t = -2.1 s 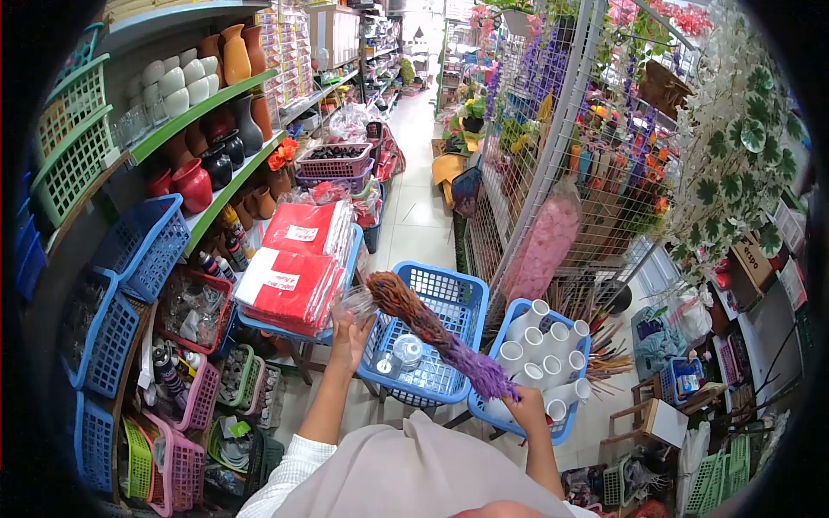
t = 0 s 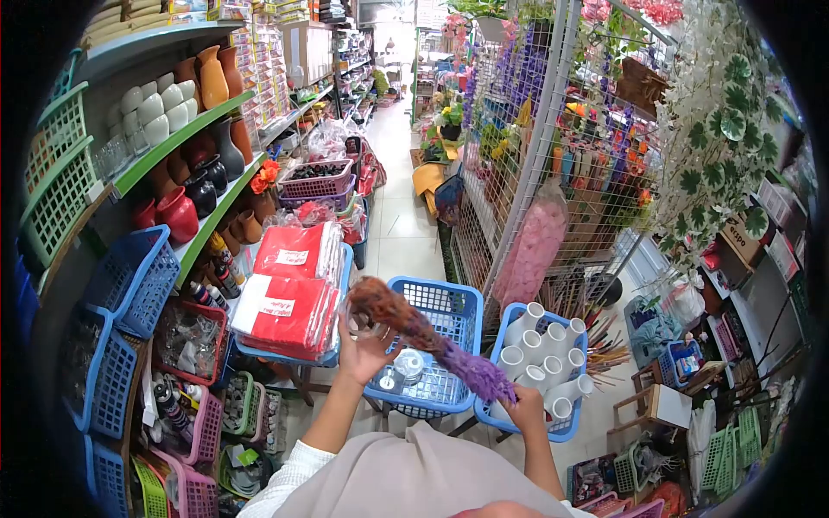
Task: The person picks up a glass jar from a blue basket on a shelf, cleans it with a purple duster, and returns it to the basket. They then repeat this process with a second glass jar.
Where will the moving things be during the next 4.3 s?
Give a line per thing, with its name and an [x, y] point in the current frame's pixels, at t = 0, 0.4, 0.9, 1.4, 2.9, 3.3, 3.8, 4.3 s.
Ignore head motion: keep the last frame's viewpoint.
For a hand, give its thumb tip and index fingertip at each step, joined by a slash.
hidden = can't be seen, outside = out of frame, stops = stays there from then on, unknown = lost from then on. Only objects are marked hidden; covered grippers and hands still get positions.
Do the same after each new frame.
purple and brown duster: [440, 347] [419, 340] [402, 344] [368, 371] [393, 340] [392, 341] [358, 352] [358, 352]
clear glass jar: [364, 320] [340, 310] [316, 303] [304, 306] [287, 311] [268, 317] [220, 352] [158, 420]
left hand: [344, 317]/[380, 309] [311, 299]/[353, 299] [287, 299]/[333, 299] [281, 319]/[311, 308] [260, 312]/[301, 311] [245, 320]/[283, 317] [203, 361]/[228, 351] [161, 432]/[162, 419]
right hand: [493, 397]/[502, 389] [471, 392]/[482, 387] [447, 402]/[459, 396] [426, 422]/[439, 415] [421, 389]/[431, 387] [413, 391]/[435, 371] [263, 381]/[264, 342] [176, 447]/[151, 400]

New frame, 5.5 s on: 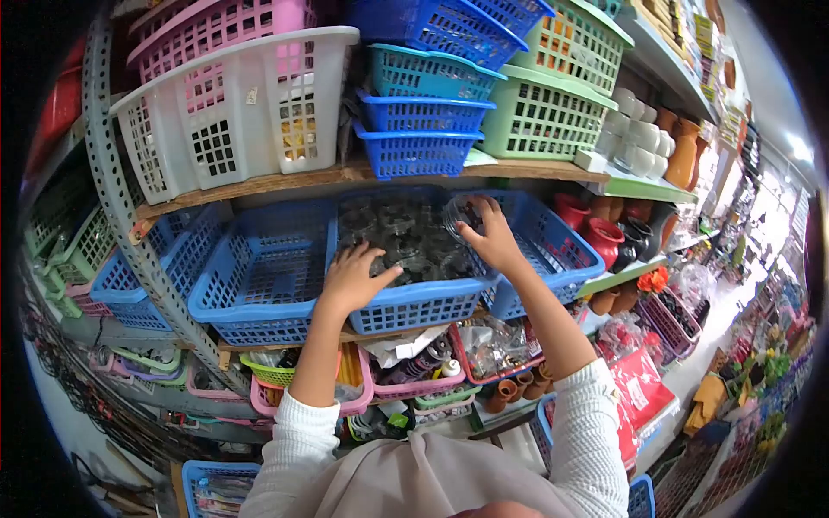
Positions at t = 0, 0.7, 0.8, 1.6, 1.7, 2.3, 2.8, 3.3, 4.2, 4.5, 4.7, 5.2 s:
clear glass jar: [464, 216] [432, 215] [433, 215] [434, 217] [432, 218] [435, 218] [440, 217] hidden hidden hidden hidden hidden
left hand: [400, 272]/[379, 250] [393, 270]/[376, 246] [393, 270]/[376, 246] [393, 269]/[376, 247] [394, 270]/[377, 247] [396, 271]/[377, 248] [385, 269]/[384, 255] [520, 401]/[526, 400] outside outside outside/[605, 508] outside/[612, 502]
right hand: [460, 226]/[471, 198] [414, 206]/[414, 186] [417, 208]/[416, 189] [416, 210]/[420, 187] [417, 214]/[422, 190] [441, 233]/[442, 208] [474, 250]/[474, 243] [600, 472]/[595, 470] outside outside outside outside

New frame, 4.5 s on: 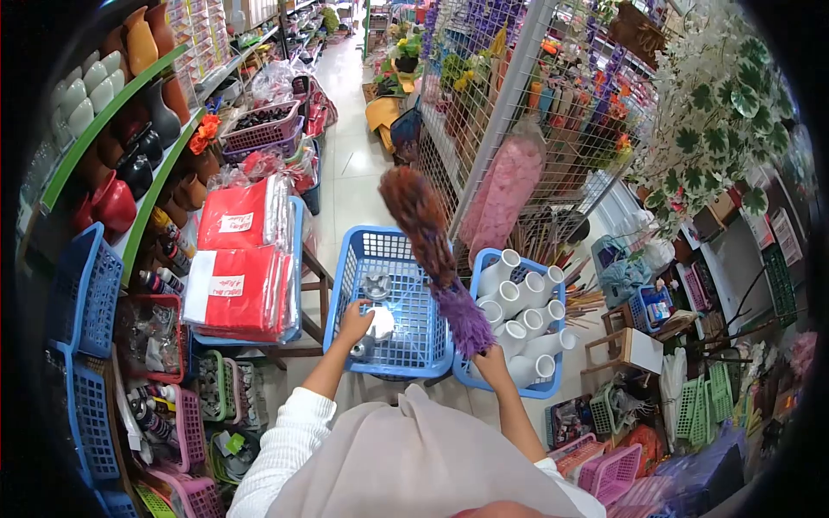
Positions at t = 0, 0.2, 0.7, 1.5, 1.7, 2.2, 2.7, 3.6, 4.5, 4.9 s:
purple and brown duster: [442, 272] [442, 288] [445, 300] [427, 298] [424, 302] [423, 308] [428, 311] [420, 315] stops
clear glass jar: [376, 286] [376, 286] [379, 284] [368, 282] [365, 290] [371, 297] [372, 300] [375, 310] [369, 304] [362, 299]
left hand: [373, 312]/[368, 302] [378, 299]/[367, 283] [389, 298]/[368, 271] [387, 292]/[357, 267] [379, 294]/[357, 275] [353, 288]/[371, 275] [347, 286]/[375, 275] [361, 295]/[387, 282] [347, 288]/[373, 275] [334, 284]/[367, 270]
right hand: [468, 351]/[469, 343] [481, 357]/[485, 355] [482, 364]/[485, 360] [476, 350]/[487, 346] [474, 355]/[484, 351] [473, 360]/[479, 355] [478, 363]/[485, 356] [477, 359]/[485, 353] [483, 363]/[491, 357] [487, 365]/[494, 358]

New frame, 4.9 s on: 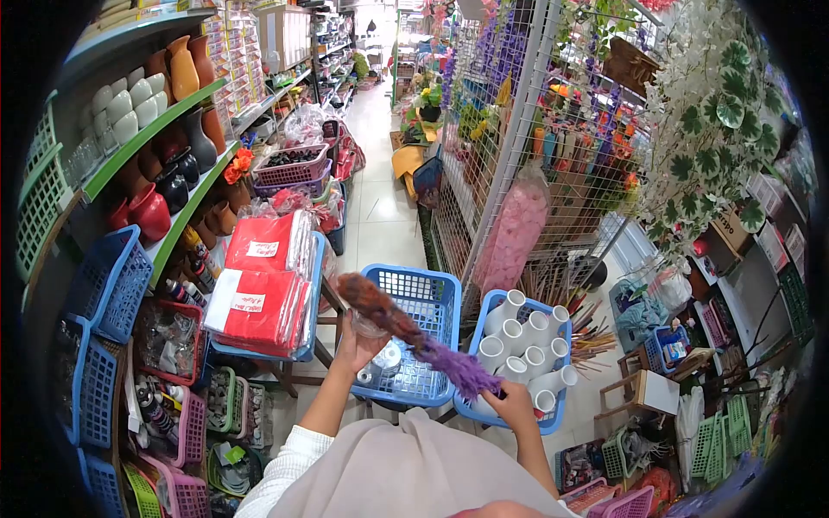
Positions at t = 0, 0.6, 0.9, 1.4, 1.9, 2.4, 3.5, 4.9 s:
purple and brown duster: [424, 343] [423, 336] [429, 336] [436, 335] [425, 325] [400, 338] [380, 326] [393, 350]
clear glass jar: [368, 324] [368, 315] [368, 314] [369, 320] [364, 314] [352, 319] [327, 313] [348, 346]
left hand: [344, 307]/[375, 299] [341, 304]/[377, 289] [342, 308]/[378, 290] [345, 315]/[377, 292] [340, 309]/[367, 299] [329, 307]/[356, 296] [298, 312]/[336, 302] [350, 358]/[351, 331]
right hand: [481, 393]/[490, 388] [493, 387]/[502, 383] [497, 382]/[505, 378] [502, 383]/[508, 376] [485, 381]/[495, 376] [456, 398]/[465, 392] [418, 395]/[422, 398] [446, 413]/[456, 409]

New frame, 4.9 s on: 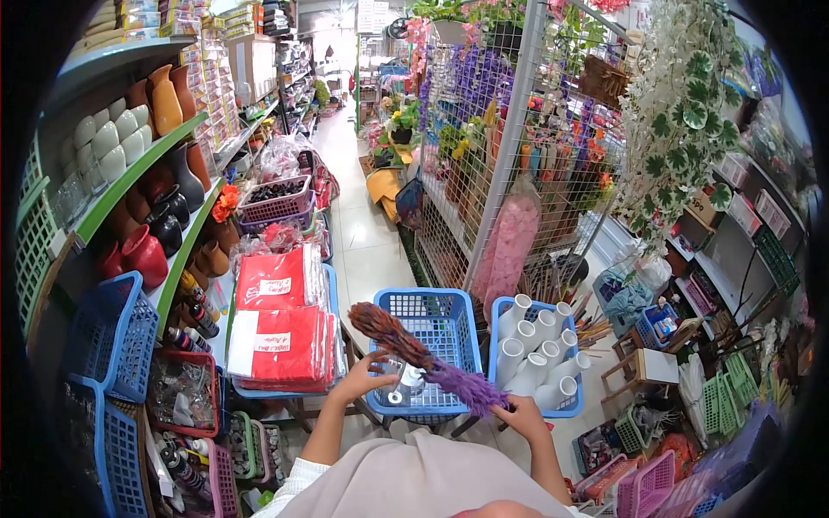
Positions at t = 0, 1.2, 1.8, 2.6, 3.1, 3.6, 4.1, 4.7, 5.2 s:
purple and brown duster: [431, 365] [434, 372] [442, 371] [441, 374] [435, 386] [444, 382] [443, 369] [430, 373] [427, 335]
clear glass jar: [390, 369] [362, 343] [367, 337] [371, 335] [368, 331] [369, 325] [365, 328] [362, 341] [351, 352]
left hand: [397, 380]/[387, 354] [341, 336]/[374, 334] [349, 332]/[375, 331] [350, 328]/[381, 329] [350, 326]/[382, 326] [352, 322]/[386, 323] [345, 324]/[377, 325] [339, 334]/[373, 336] [322, 353]/[360, 352]
right hand: [493, 411]/[499, 407] [495, 414]/[503, 411] [501, 414]/[509, 409] [502, 416]/[509, 412] [502, 421]/[511, 416] [504, 419]/[514, 414] [500, 412]/[512, 407] [497, 409]/[508, 404] [482, 379]/[490, 376]

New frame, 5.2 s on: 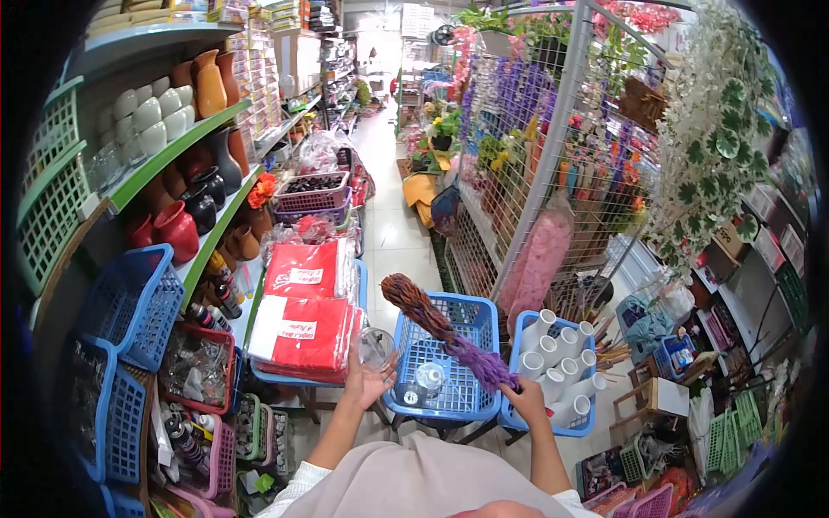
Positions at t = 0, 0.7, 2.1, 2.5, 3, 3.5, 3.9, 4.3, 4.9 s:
purple and brown duster: [452, 339] [425, 350] [399, 354] [399, 354] [399, 354] [399, 354] [399, 354] [399, 354] [425, 348]
clear glass jar: [376, 347] [333, 379] [165, 454] [86, 384] [86, 367] [87, 368] [80, 383] hidden hidden
left hand: [347, 345]/[384, 348] [307, 381]/[340, 370] [192, 466]/[147, 453] [104, 444]/[83, 438] [101, 443]/[86, 439] [100, 443]/[86, 439] [97, 446]/[86, 439] [195, 401]/[191, 392] [409, 385]/[408, 380]
right hand: [500, 387]/[508, 386] [464, 393]/[473, 373] [189, 473]/[149, 417] [98, 409]/[82, 352] [85, 382]/[79, 343] [85, 383]/[77, 349] [97, 384]/[88, 366] [249, 387]/[244, 377] [471, 398]/[482, 387]

